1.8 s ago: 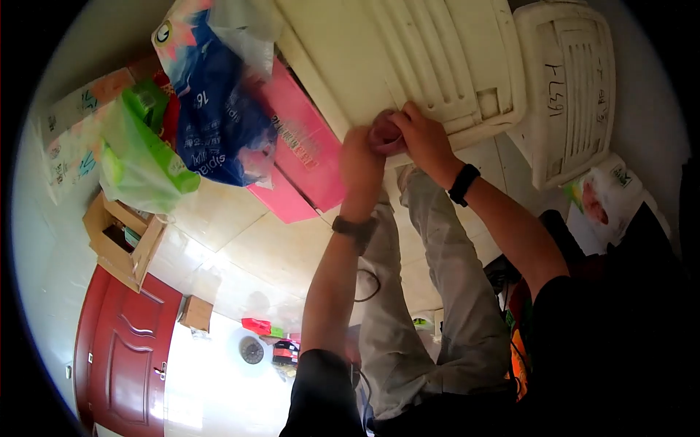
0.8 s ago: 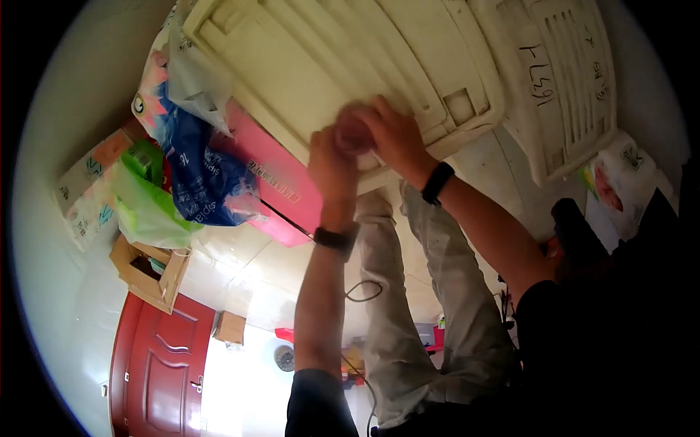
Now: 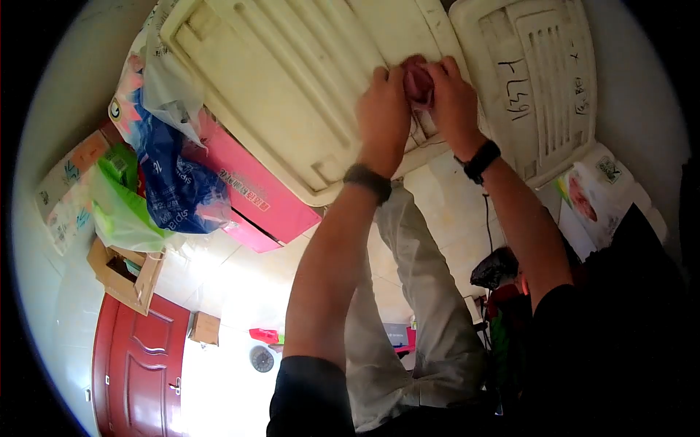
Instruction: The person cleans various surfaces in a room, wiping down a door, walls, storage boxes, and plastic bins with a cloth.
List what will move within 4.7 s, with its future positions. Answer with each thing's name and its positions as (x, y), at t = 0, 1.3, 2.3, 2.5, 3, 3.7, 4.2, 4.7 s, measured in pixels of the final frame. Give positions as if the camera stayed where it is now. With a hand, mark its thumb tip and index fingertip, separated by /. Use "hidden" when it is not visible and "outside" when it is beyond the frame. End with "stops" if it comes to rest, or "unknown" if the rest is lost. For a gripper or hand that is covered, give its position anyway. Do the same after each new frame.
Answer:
pink cleaning cloth: (418, 83) (330, 340) hidden hidden hidden hidden hidden hidden
left hand: (400, 91)/(399, 80) (314, 354)/(317, 343) unknown
right hand: (421, 90)/(423, 66) (345, 336)/(340, 327) unknown

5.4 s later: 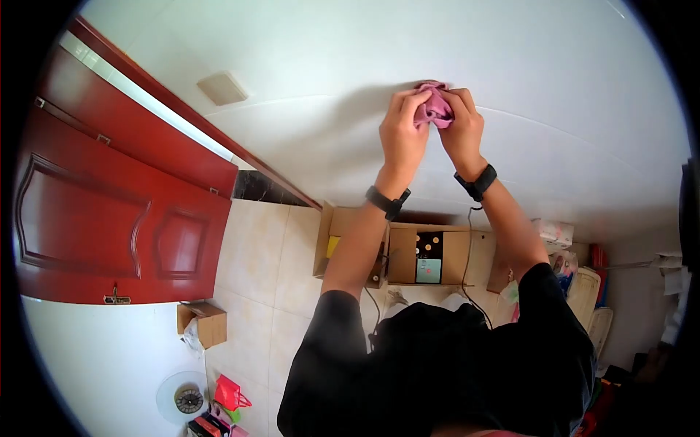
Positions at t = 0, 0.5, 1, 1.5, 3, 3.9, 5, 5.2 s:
pink cleaning cloth: (433, 105) (353, 116) (334, 140) (429, 116) (431, 132) (312, 168) (316, 400) (293, 415)
left hand: (422, 112)/(428, 94) (347, 124)/(344, 109) (330, 148)/(327, 139) (414, 121)/(419, 104) (419, 131)/(429, 116) (306, 170)/(308, 163) (314, 392)/(319, 398) (291, 411)/(299, 413)
right hand: (432, 109)/(439, 92) (365, 117)/(356, 104) (348, 138)/(341, 131) (432, 122)/(433, 107) (439, 130)/(439, 119) (320, 169)/(322, 168) (313, 404)/(319, 404) (287, 418)/(292, 420)

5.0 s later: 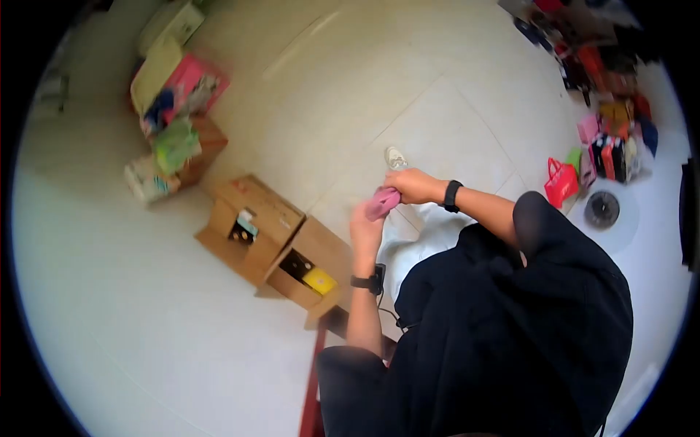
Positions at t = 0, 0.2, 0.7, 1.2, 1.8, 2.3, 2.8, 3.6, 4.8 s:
pink cleaning cloth: (383, 203) (432, 203) (532, 288) (588, 336) (625, 358) (615, 369) (611, 397) (577, 401) (600, 387)
left hand: (374, 218)/(375, 204) (430, 210)/(423, 198) (527, 289)/(535, 279) (591, 328)/(595, 331) (625, 352)/(628, 357) (618, 364)/(619, 368) (612, 393)/(613, 398) (582, 398)/(581, 404) (602, 381)/(604, 387)
right hand: (393, 198)/(385, 192) (445, 203)/(441, 196) (533, 295)/(538, 290) (583, 339)/(589, 336) (620, 359)/(624, 363) (610, 369)/(614, 372) (609, 397)/(610, 402) (575, 397)/(571, 403) (598, 387)/(600, 391)

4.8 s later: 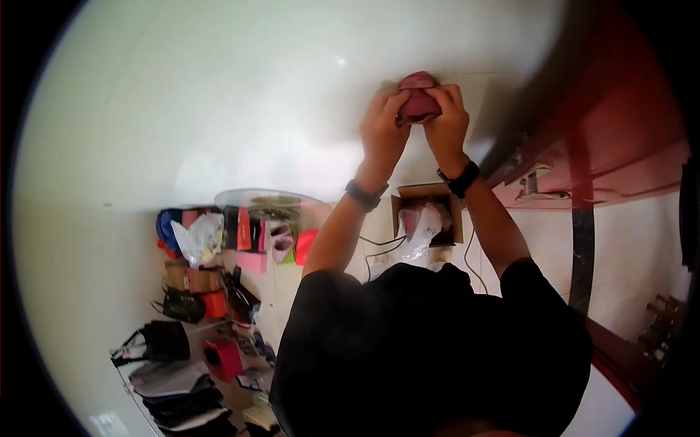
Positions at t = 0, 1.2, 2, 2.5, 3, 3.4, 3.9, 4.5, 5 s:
pink cleaning cloth: (419, 99) (176, 148) (215, 152) (199, 150) (209, 157) (170, 127) (221, 154) (199, 159) (222, 157)
left hand: (405, 113)/(406, 93) (180, 149)/(165, 142) (211, 159)/(201, 151) (199, 158)/(188, 151) (214, 163)/(204, 154) (170, 138)/(155, 128) (219, 162)/(209, 152) (198, 164)/(189, 156) (217, 164)/(210, 158)
right hand: (426, 105)/(425, 91) (175, 142)/(165, 137) (228, 149)/(218, 144) (211, 147)/(198, 144) (209, 158)/(201, 153) (181, 124)/(167, 117) (227, 154)/(219, 149) (208, 157)/(197, 153) (236, 157)/(223, 152)

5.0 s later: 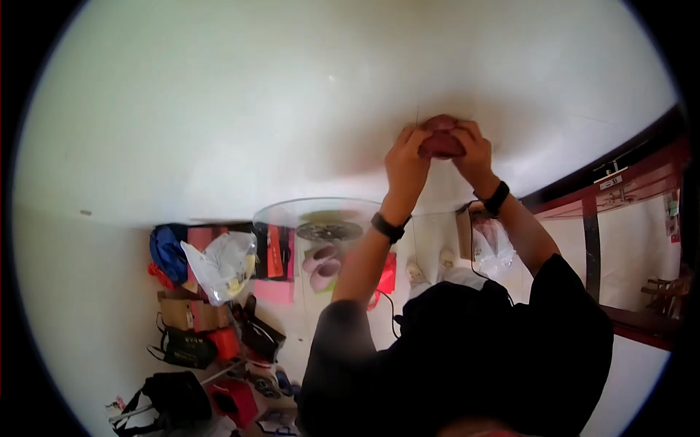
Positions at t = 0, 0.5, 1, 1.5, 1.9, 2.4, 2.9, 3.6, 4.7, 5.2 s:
pink cleaning cloth: (442, 138) (424, 146) (452, 139) (405, 144) (241, 166) (212, 148) (233, 180) (194, 176) (162, 180) (164, 187)
left hand: (424, 146)/(429, 132) (407, 150)/(413, 138) (436, 142)/(441, 126) (387, 152)/(391, 132) (228, 178)/(219, 162) (204, 161)/(188, 143) (229, 188)/(220, 175) (192, 183)/(180, 172) (159, 183)/(151, 178) unknown
right hand: (450, 143)/(449, 131) (433, 147)/(431, 136) (460, 147)/(457, 131) (415, 148)/(412, 135) (257, 167)/(247, 155) (228, 149)/(215, 135) (243, 184)/(230, 171) (204, 179)/(193, 170) (172, 176)/(159, 172) unknown

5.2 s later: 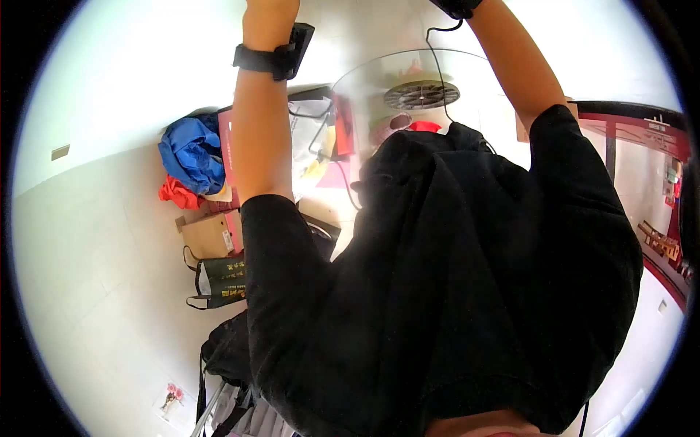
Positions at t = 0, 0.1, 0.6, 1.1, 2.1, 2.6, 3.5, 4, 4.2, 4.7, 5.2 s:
pink cleaning cloth: outside outside outside (346, 18) outside (304, 12) (378, 112) (388, 236) (361, 239) (247, 218) (236, 177)

